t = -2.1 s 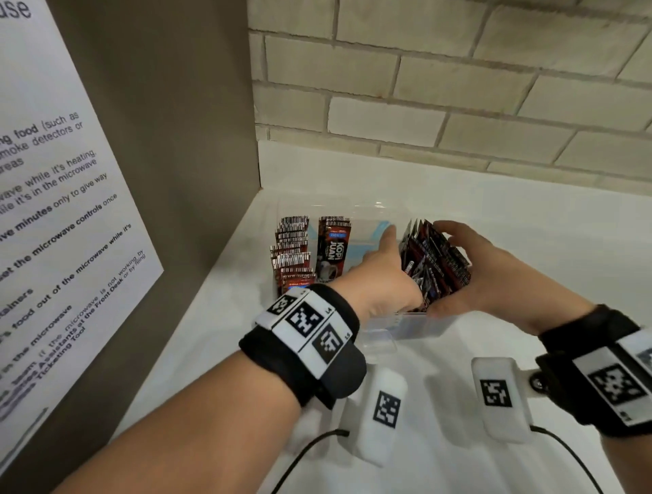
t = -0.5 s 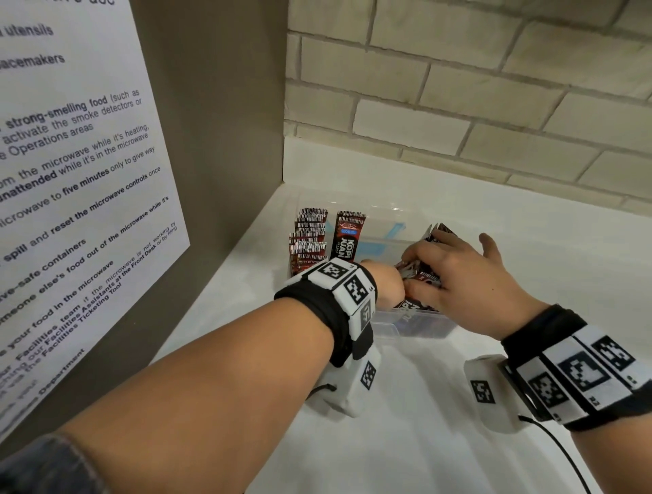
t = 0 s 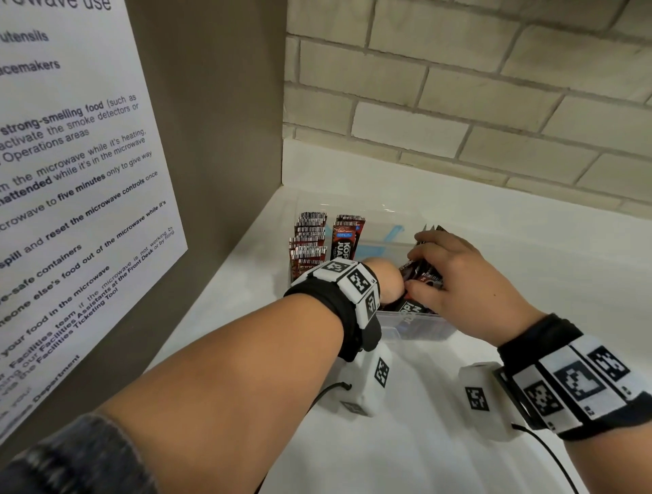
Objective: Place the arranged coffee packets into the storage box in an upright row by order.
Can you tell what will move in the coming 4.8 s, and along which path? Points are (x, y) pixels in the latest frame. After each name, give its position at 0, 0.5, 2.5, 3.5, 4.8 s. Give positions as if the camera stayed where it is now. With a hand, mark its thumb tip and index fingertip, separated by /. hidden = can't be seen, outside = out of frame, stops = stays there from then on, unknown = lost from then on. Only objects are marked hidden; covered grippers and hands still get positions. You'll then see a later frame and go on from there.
large stack of coffee packets: (422, 273) (422, 276) (426, 281) (433, 278) (457, 283)
right hand: (404, 285)/(406, 260) (404, 282)/(407, 257) (402, 266)/(407, 236) (416, 282)/(415, 241) (427, 260)/(416, 248)

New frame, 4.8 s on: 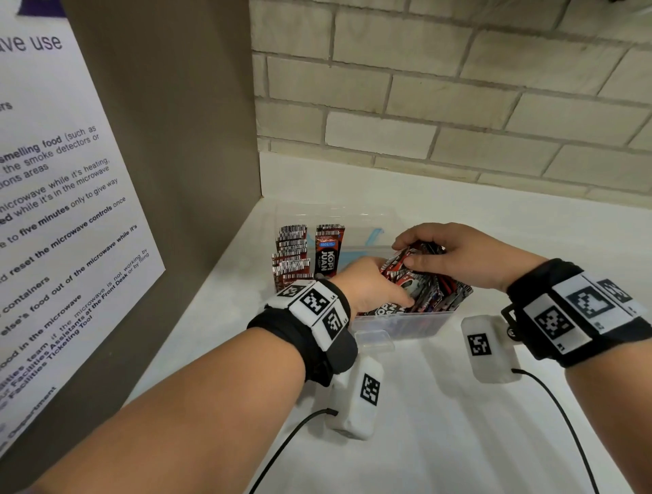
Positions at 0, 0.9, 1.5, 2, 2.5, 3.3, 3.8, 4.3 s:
handful of red-black coffee packets: (395, 287) (376, 256) (359, 207) (379, 227) (397, 228) (352, 222) (280, 214) (259, 227)
large stack of coffee packets: (430, 281) (427, 286) (398, 294) (398, 294) (398, 294) (398, 294) (398, 294) (413, 277)
left hand: (415, 306)/(410, 290) (392, 245)/(393, 231) (381, 187)/(378, 177) (411, 210)/(404, 210) (441, 216)/(419, 208) (371, 186)/(353, 153) (276, 169)/(272, 156) (255, 186)/(251, 171)
right hand: (402, 261)/(391, 250) (392, 265)/(395, 262) (406, 230)/(411, 162) (369, 279)/(367, 254) (363, 268)/(358, 252) (348, 303)/(372, 157) (476, 165)/(451, 182) (455, 214)/(427, 247)

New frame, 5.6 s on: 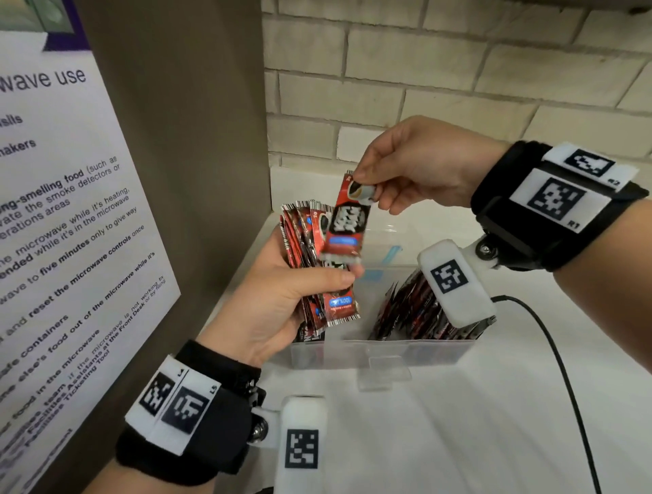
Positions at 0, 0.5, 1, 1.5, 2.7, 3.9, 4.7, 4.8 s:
handful of red-black coffee packets: (316, 267) (283, 240) (278, 240) (302, 256) (249, 240) (288, 260) (267, 227) (275, 229)
Kopi Juan coffee packet: (347, 218) (310, 211) (314, 225) (367, 267) (342, 287) (347, 315) stops
Kopi Juan coffee packet: hidden hidden hidden hidden (260, 229) (335, 236) (330, 228) (340, 236)
left hand: (361, 291)/(347, 230) (313, 213)/(296, 193) (315, 224)/(297, 200) (329, 247)/(329, 221) (274, 228)/(285, 209) (339, 281)/(326, 241) (328, 223)/(306, 200) (336, 232)/(317, 206)
right hand: (352, 183)/(356, 185) (353, 216)/(361, 219) (343, 229)/(359, 247) (360, 211)/(349, 208) (349, 258)/(346, 254) (344, 206)/(350, 197) (354, 286)/(343, 267) (348, 290)/(338, 269)

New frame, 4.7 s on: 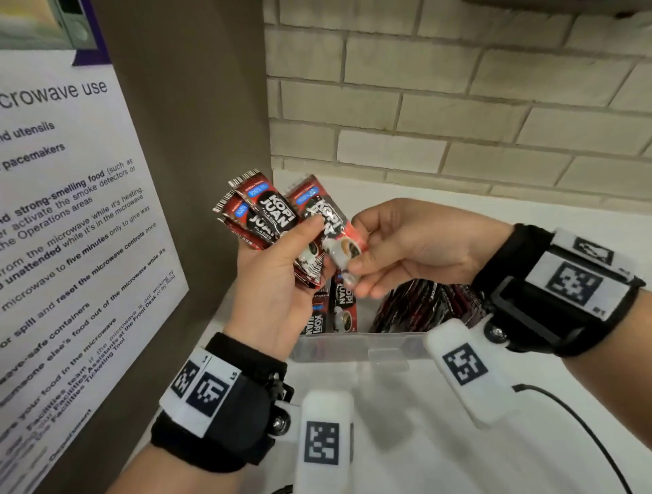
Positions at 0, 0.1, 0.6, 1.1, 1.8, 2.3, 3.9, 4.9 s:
handful of red-black coffee packets: (270, 224) (278, 226) (280, 230) (241, 207) (236, 201) (239, 201) (245, 204) (250, 205)
Kopi Juan coffee packet: (328, 224) (338, 232) (354, 244) (348, 305) (348, 299) (348, 294) (342, 277) (342, 277)
left hand: (326, 219)/(306, 198) (334, 228)/(317, 204) (322, 228)/(302, 217) (287, 201)/(265, 194) (283, 194)/(264, 186) (283, 194)/(267, 183) (291, 197)/(270, 187) (297, 201)/(277, 191)
right hand: (351, 277)/(341, 261) (346, 282)/(337, 264) (363, 223)/(362, 214) (357, 278)/(353, 277) (363, 272)/(361, 268) (362, 274)/(360, 263) (378, 297)/(363, 318) (369, 311)/(363, 320)

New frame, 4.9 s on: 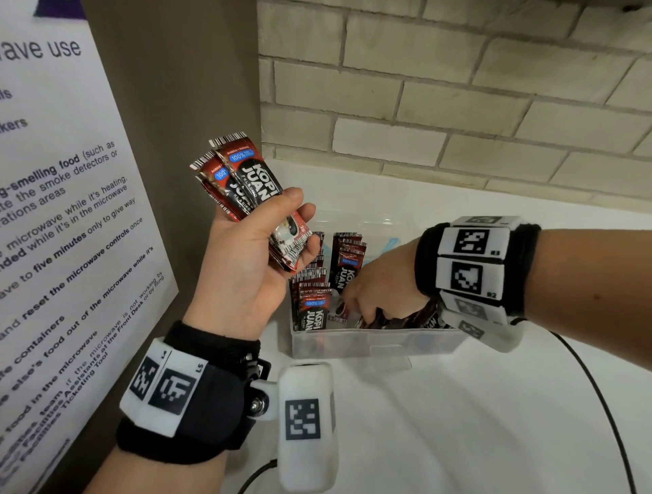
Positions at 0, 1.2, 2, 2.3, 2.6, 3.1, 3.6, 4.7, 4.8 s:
handful of red-black coffee packets: (252, 199) (291, 212) (236, 196) (242, 194) stops
Kopi Juan coffee packet: (382, 320) (378, 204) (364, 253) (356, 283) (354, 292) (350, 290) (345, 282) hidden hidden
left hand: (304, 195)/(282, 183) (348, 222)/(324, 202) (290, 193)/(257, 179) (296, 191)/(265, 174) (297, 192)/(269, 177) stops
right hand: (372, 310)/(365, 319) (392, 210)/(407, 204) (369, 243)/(367, 231) (361, 275)/(358, 247) (353, 292)/(353, 276) (353, 286)/(375, 245) (344, 290)/(359, 254) (353, 280)/(356, 210) (350, 282)/(353, 210)

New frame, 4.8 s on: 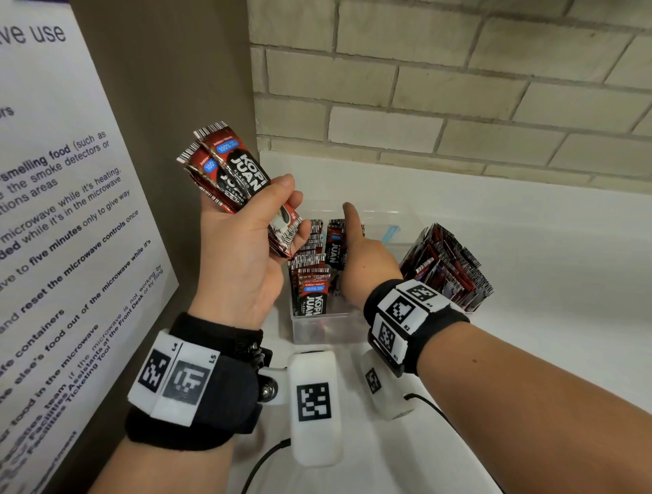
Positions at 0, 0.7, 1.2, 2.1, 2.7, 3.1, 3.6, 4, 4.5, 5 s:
handful of red-black coffee packets: (239, 186) (240, 188) (252, 199) (254, 196) (251, 196) (250, 197) (251, 197) (250, 195) (257, 199) (327, 231)
left hand: (293, 182)/(264, 168) (292, 183)/(265, 170) (290, 174)/(278, 172) (298, 176)/(284, 175) (294, 176)/(280, 173) (294, 177)/(279, 177) (294, 178)/(280, 177) (294, 177)/(279, 173) (301, 180)/(284, 178) (362, 231)/(370, 218)
right hand: (350, 272)/(351, 199) (354, 270)/(355, 195) (348, 275)/(365, 202) (348, 262)/(342, 211) (348, 264)/(342, 210) (344, 265)/(344, 205) (340, 223)/(361, 175) (337, 242)/(335, 203) (350, 221)/(340, 171) (354, 182)/(352, 155)

